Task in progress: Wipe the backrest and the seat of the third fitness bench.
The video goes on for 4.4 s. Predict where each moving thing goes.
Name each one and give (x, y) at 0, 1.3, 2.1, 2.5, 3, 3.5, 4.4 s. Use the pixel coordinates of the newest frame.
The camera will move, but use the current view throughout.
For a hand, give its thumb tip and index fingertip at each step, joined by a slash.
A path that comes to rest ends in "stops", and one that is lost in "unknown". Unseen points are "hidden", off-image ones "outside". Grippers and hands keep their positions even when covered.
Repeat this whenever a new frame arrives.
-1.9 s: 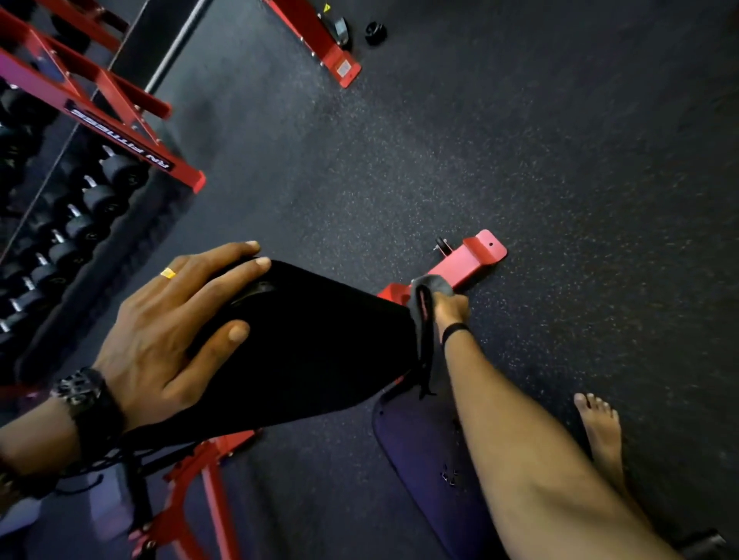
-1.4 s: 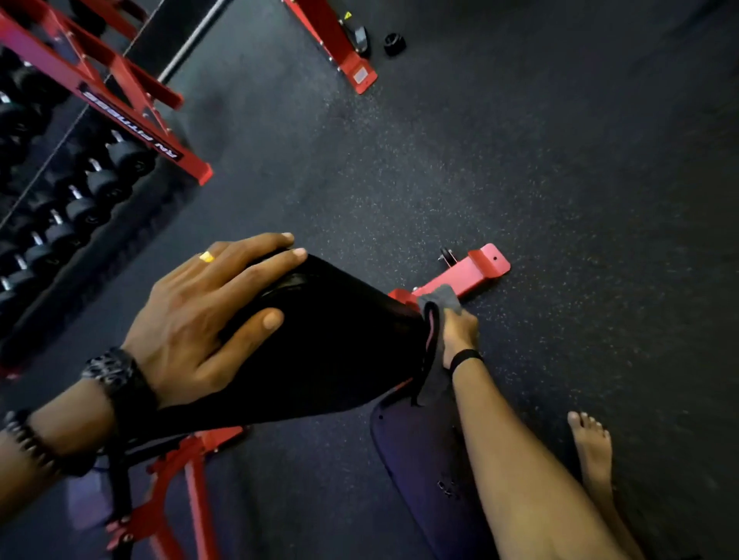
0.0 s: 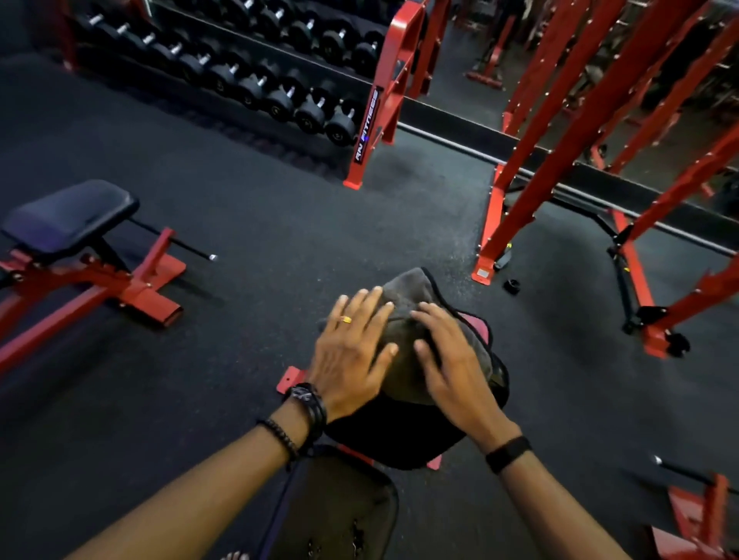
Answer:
gray and pink cleaning cloth: (406, 329) (351, 324) (347, 336) (334, 379) (329, 396) (339, 332) (389, 373)
left hand: (390, 342)/(386, 302) (351, 313)/(343, 307) (342, 331)/(341, 325) (312, 367)/(324, 362) (312, 380)/(321, 389) (331, 318)/(337, 318) (361, 369)/(337, 380)
right hand: (418, 339)/(414, 312) (378, 319)/(387, 299) (361, 315)/(369, 304) (361, 313)/(371, 303) (359, 313)/(369, 304) (361, 313)/(367, 305) (435, 300)/(403, 314)

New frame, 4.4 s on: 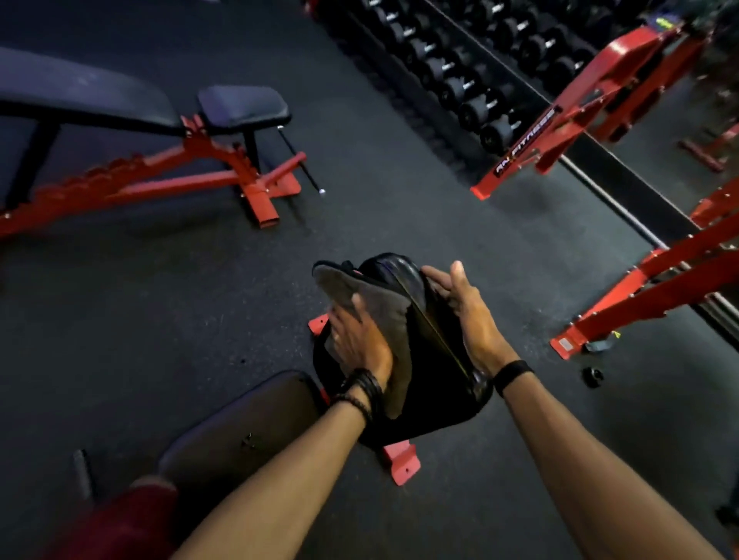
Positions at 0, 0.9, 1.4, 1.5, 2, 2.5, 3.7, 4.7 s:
gray and pink cleaning cloth: (379, 323) (406, 447) outside outside (393, 538) (469, 399) (398, 366) (382, 367)
left hand: (353, 299)/(332, 304) (390, 429)/(336, 384) outside outside (356, 533)/(346, 512) (466, 377)/(402, 324) (435, 350)/(394, 318) (381, 348)/(351, 328)
right hand: (450, 265)/(419, 272) (394, 422)/(394, 401) (399, 495)/(373, 460) (407, 492)/(401, 482) (436, 470)/(421, 427) (476, 322)/(472, 276) (436, 283)/(420, 267) (428, 291)/(420, 268)

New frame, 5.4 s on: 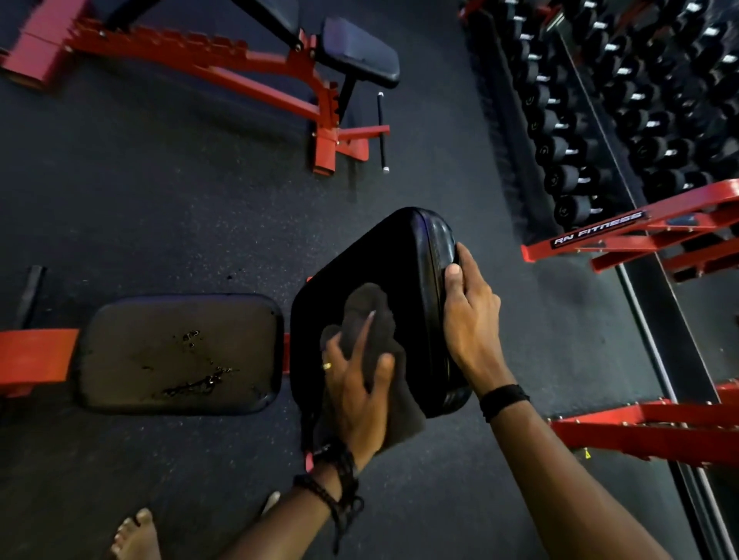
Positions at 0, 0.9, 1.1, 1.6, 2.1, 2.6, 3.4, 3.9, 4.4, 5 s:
gray and pink cleaning cloth: (372, 352) (357, 288) (330, 316) (330, 312) (306, 317) (341, 322) (366, 347) (96, 483) (48, 405) outside
left hand: (390, 352)/(373, 314) (369, 275)/(355, 246) (326, 308)/(319, 300) (330, 283)/(325, 271) (301, 291)/(293, 293) (347, 325)/(344, 298) (358, 318)/(371, 304) (129, 404)/(200, 409) outside outside
right hand: (456, 266)/(457, 243) (456, 268)/(458, 244) (456, 267)/(458, 245) (458, 268)/(459, 246) (452, 262)/(450, 240) (456, 265)/(458, 241) (456, 268)/(459, 247) (220, 392)/(190, 324) (160, 359)/(116, 307) (163, 387)/(134, 360)

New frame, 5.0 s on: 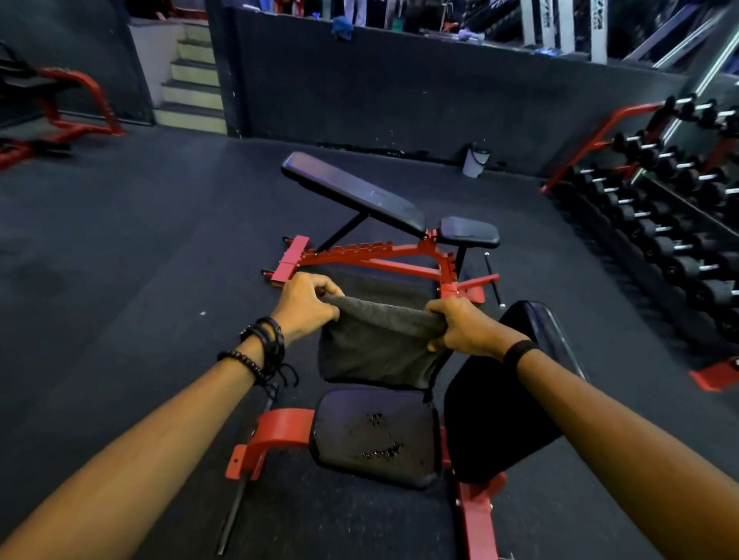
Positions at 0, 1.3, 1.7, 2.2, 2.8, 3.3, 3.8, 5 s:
gray and pink cleaning cloth: (379, 337) (386, 339) (398, 370) (371, 419) (390, 445) (416, 448) (422, 414) (422, 440)
left hand: (332, 317)/(342, 306) (355, 328)/(367, 319) (360, 355)/(374, 356) (337, 395)/(343, 386) (353, 385)/(347, 395) stops
right hand: (428, 348)/(426, 329) (415, 366)/(411, 349) (410, 405)/(415, 391) (342, 412)/(367, 409) (375, 430)/(390, 427) (412, 427)/(424, 431) (416, 387)/(426, 393) (417, 424)/(439, 430)

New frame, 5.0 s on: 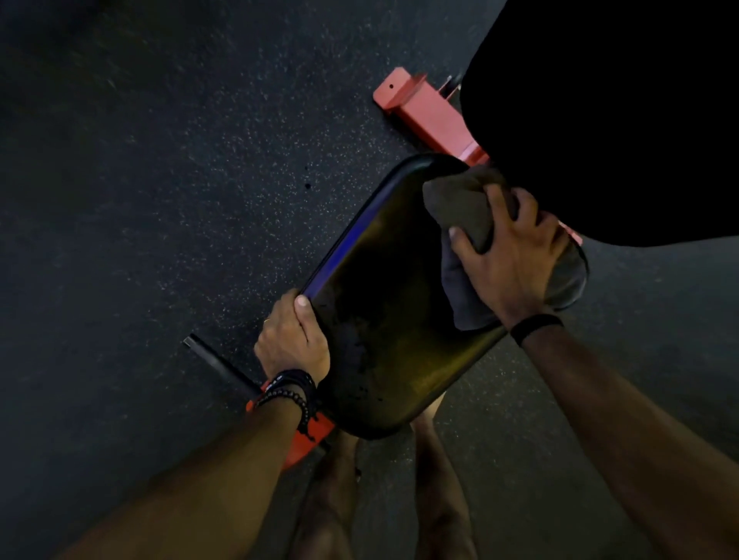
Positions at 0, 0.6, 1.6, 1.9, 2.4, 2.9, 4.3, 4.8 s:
gray and pink cleaning cloth: (491, 242) (527, 285) (502, 272) (395, 387) (384, 399) (318, 380) (337, 377) (478, 345)
left hand: (299, 294)/(300, 295) (300, 294)/(299, 298) (298, 298)/(298, 293) (300, 295)/(301, 298) (302, 296)/(302, 290) (163, 274)/(181, 257) (252, 278)/(264, 257) (373, 303)/(385, 259)
right hand: (460, 228)/(496, 193) (523, 271)/(559, 274) (490, 245)/(519, 254) (360, 414)/(388, 379) (348, 414)/(384, 391) (278, 418)/(277, 376) (276, 410)/(282, 377) (483, 337)/(524, 341)

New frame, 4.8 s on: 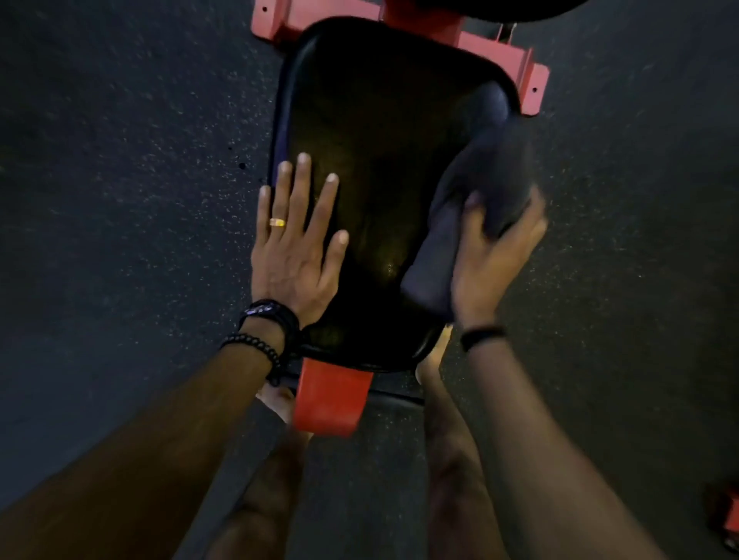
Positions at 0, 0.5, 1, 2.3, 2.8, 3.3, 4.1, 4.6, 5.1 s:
gray and pink cleaning cloth: (473, 214) (512, 145) (499, 141) (408, 279) outside hidden hidden hidden hidden
left hand: (340, 228)/(327, 174) (340, 229)/(328, 177) (340, 229)/(328, 176) (193, 330)/(166, 279) outside unknown
right hand: (473, 200)/(520, 182) (521, 118)/(555, 123) (485, 140)/(528, 127) (391, 310)/(380, 272) outside unknown

